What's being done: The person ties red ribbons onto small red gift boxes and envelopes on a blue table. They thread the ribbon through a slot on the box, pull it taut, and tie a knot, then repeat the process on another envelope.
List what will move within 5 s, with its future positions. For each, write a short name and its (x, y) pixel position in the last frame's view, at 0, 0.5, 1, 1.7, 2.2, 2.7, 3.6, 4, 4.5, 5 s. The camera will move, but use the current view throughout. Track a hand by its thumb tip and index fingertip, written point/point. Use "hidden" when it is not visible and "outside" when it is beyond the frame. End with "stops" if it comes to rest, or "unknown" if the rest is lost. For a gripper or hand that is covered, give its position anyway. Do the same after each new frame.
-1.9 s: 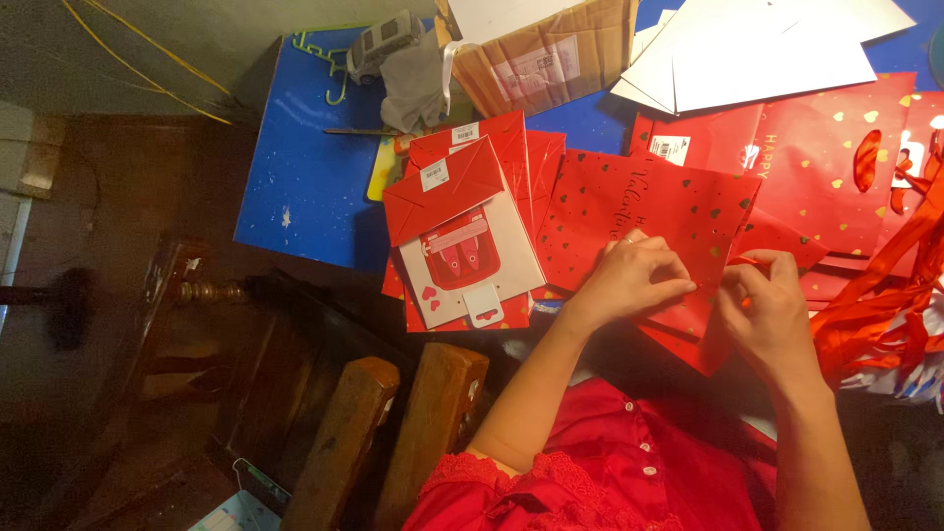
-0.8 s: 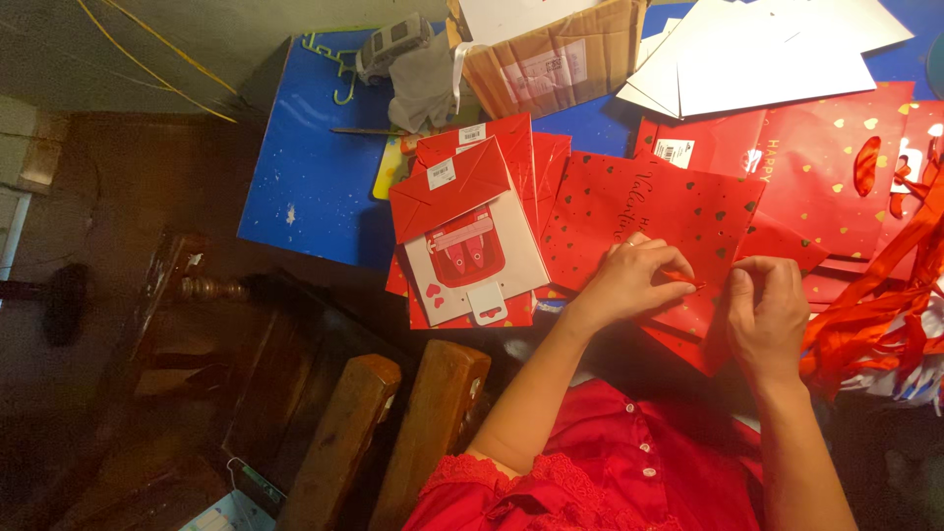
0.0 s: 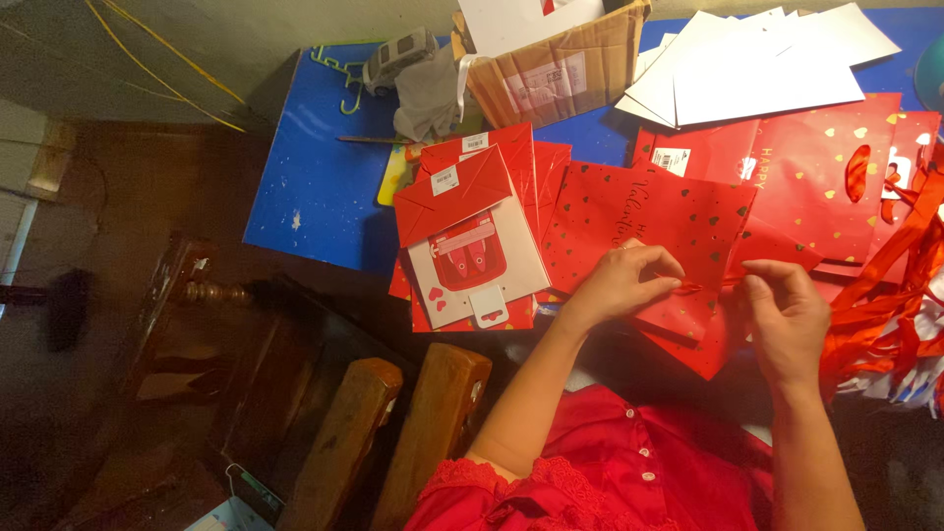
small red Valentine gift bag with gold hearts: (646, 248) (646, 248) (646, 248) (644, 245) (635, 248) (635, 246) (652, 249) (657, 257) (588, 187) (610, 234)
red satin ribbon handle: (711, 288) (729, 282) (762, 276) (765, 285) (760, 294) (790, 284) (799, 228) stops
left hand: (676, 284)/(675, 274) (677, 291)/(680, 279) (692, 286)/(675, 280) (696, 290)/(678, 289) (705, 282)/(688, 280) (714, 294)/(686, 255) (654, 291)/(635, 240) (640, 297)/(629, 251) (484, 190)/(466, 161) (651, 273)/(652, 247)
right hand: (752, 277)/(749, 270) (777, 267)/(777, 272) (799, 264)/(803, 266) (812, 269)/(814, 273) (785, 274)/(783, 280) (816, 232)/(805, 220) (715, 286)/(712, 268) (649, 277)/(669, 252) (652, 247)/(640, 229) (686, 269)/(705, 234)

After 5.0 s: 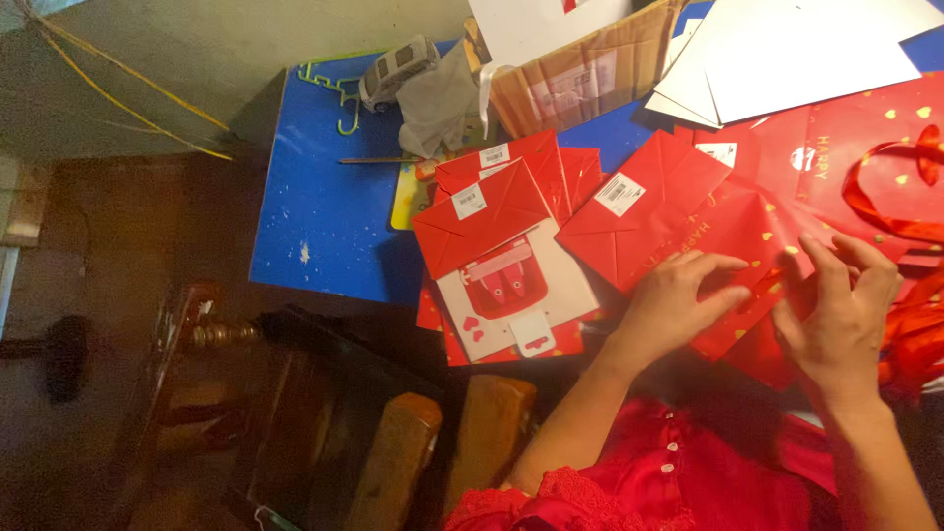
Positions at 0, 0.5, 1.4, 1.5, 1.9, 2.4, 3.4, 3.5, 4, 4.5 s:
small red Valentine gift bag with gold hearts: (686, 248) (751, 266) (760, 298) (760, 298) (750, 296) (753, 300) (759, 309) stops
red satin ribbon handle: (767, 283) (842, 297) (833, 354) (836, 356) (822, 366) (827, 365) (840, 358) (838, 362) (827, 368) (792, 349)
left hand: (748, 291)/(741, 259) (824, 315)/(806, 306) (826, 370)/(821, 364) (827, 370)/(818, 368) outside outside (826, 360)/(817, 353) (821, 363)/(818, 357) (855, 384)/(844, 338) (818, 340)/(807, 348)
right hand: (780, 280)/(808, 242) (861, 300)/(883, 273) (844, 362)/(856, 330) (843, 360)/(853, 329) (838, 353)/(841, 332) (841, 357)/(855, 330) (858, 345)/(862, 322) (858, 345)/(860, 321) (882, 359)/(890, 318) (883, 364)/(899, 323)

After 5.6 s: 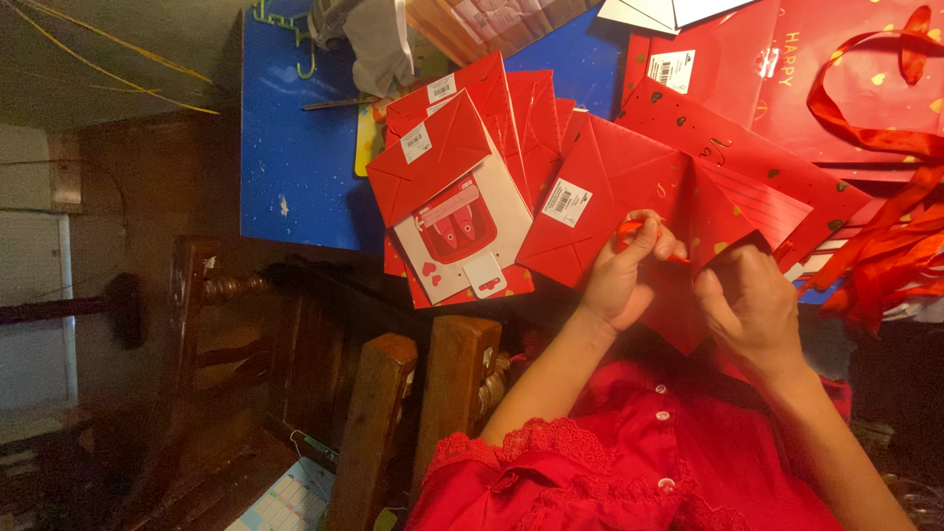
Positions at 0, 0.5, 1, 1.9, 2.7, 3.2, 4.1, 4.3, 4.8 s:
small red Valentine gift bag with gold hearts: (659, 226) (654, 227) (652, 228) (651, 227) (651, 227) (651, 229) (635, 191) stops
red satin ribbon handle: (646, 239) (646, 245) (653, 271) (673, 262) (665, 248) (598, 191) (587, 169) stops
left hand: (647, 219)/(658, 222) (622, 220)/(632, 224) (695, 279)/(689, 269) (692, 264)/(693, 262) (663, 242)/(665, 243) (674, 311)/(674, 276) (703, 238)/(690, 224) stops
right hand: (705, 271)/(714, 264) (719, 273)/(713, 264) (725, 274)/(717, 257) (727, 275)/(720, 257) (726, 271)/(723, 261) (743, 265)/(737, 235) (734, 248)/(729, 215) (733, 235)/(723, 210) (744, 243)/(735, 221)

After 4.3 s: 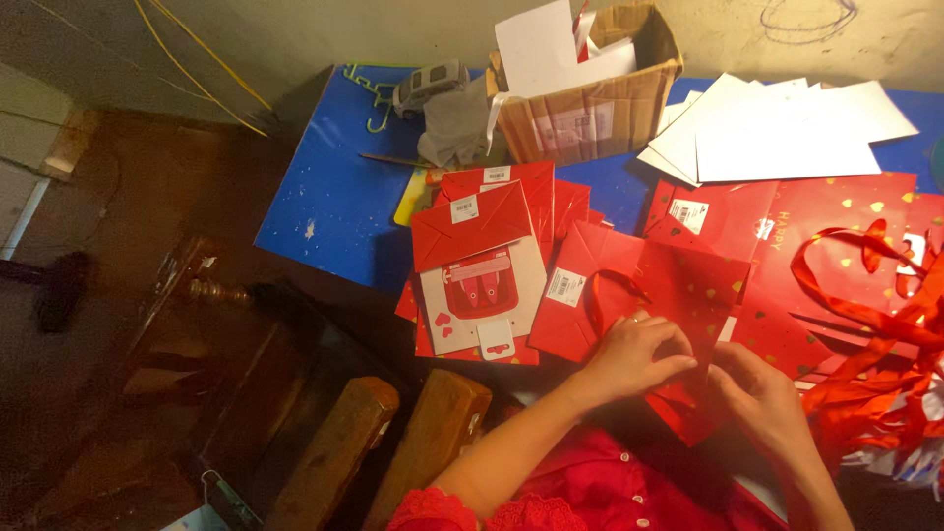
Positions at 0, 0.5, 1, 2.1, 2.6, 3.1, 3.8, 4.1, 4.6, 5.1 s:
red satin ribbon handle: (606, 280) (607, 284) (616, 294) (617, 313) (619, 317) (731, 358) (724, 356) (745, 385) (764, 380) (779, 391)
left hand: (690, 364)/(679, 353) (692, 370)/(683, 357) (692, 389)/(686, 376) (694, 381)/(685, 368) (687, 367)/(684, 357) (691, 370)/(682, 363) (687, 359)/(686, 353) (688, 359)/(684, 352) (678, 358)/(674, 351) (678, 361)/(676, 353)
right hand: (712, 372)/(705, 348) (719, 381)/(713, 360) (729, 379)/(723, 373) (727, 381)/(727, 368) (725, 380)/(720, 360) (760, 357)/(749, 351) (740, 371)/(733, 357) (739, 369)/(741, 341) (800, 355)/(762, 356) (866, 404)/(841, 428)

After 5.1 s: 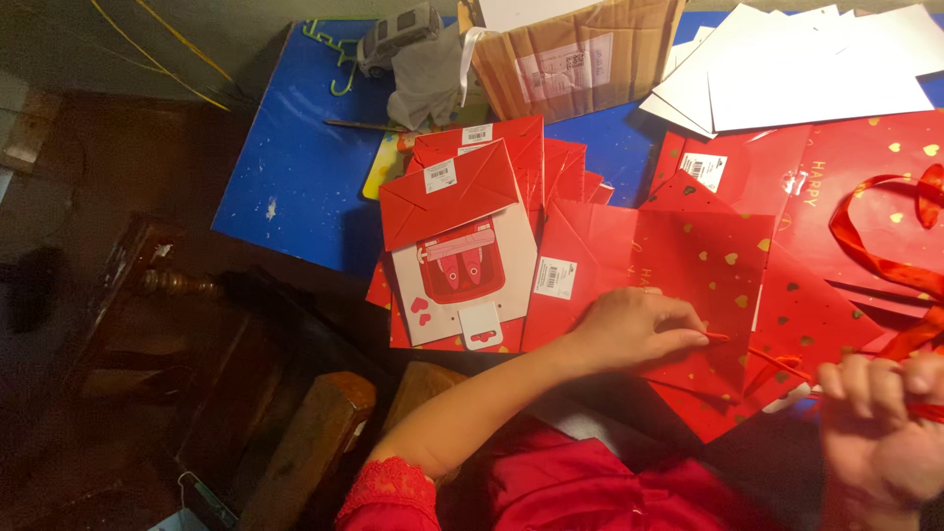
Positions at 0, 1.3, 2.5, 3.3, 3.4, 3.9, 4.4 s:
small red Valentine gift bag with gold hearts: (645, 295) (649, 297) (647, 296) (656, 298) (656, 296) (662, 302) (662, 301)
red satin ribbon handle: (826, 375) (774, 363) (767, 382) hidden hidden hidden hidden
left hand: (702, 343)/(697, 333) (715, 338)/(702, 332) (724, 344)/(702, 340) (730, 416)/(741, 367) (720, 429)/(729, 384) (609, 285)/(602, 232) (607, 283)/(606, 236)
right hand: (933, 387)/(901, 416) (781, 373)/(785, 351) (756, 392)/(765, 386) (904, 298)/(904, 304) (886, 277)/(890, 282) (652, 291)/(648, 283) (637, 292)/(646, 287)

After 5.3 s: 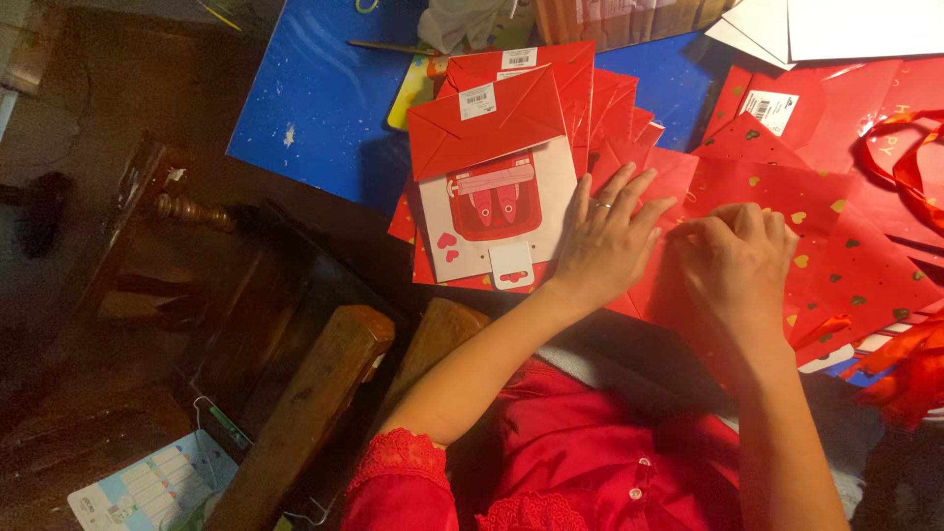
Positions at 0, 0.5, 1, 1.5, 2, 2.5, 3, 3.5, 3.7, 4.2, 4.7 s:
small red Valentine gift bag with gold hearts: (708, 243) (708, 243) (709, 245) (708, 246) (707, 247) (705, 252) (704, 263) (707, 204) (698, 206) stops
red heart-print gift bag with ribbon handle: (814, 258) (814, 258) (814, 258) (814, 258) (814, 258) (814, 258) (816, 290) (839, 227) (825, 227) (825, 227) (834, 216)
left hand: (657, 235)/(668, 194) (658, 235)/(668, 197) (652, 235)/(669, 197) (661, 276)/(667, 179) (669, 267)/(695, 174) (668, 267)/(674, 161) (677, 318)/(700, 216) (689, 291)/(713, 232) (666, 291)/(693, 243) (675, 320)/(703, 243) (834, 259)/(778, 145)
right hand: (683, 240)/(686, 234) (683, 235)/(689, 234) (694, 231)/(702, 226) (691, 233)/(694, 232) (692, 240)/(693, 234) (685, 231)/(691, 236) (783, 319)/(773, 319) (742, 404)/(716, 382) (686, 389)/(661, 349) (686, 382)/(666, 337) (722, 404)/(703, 384)

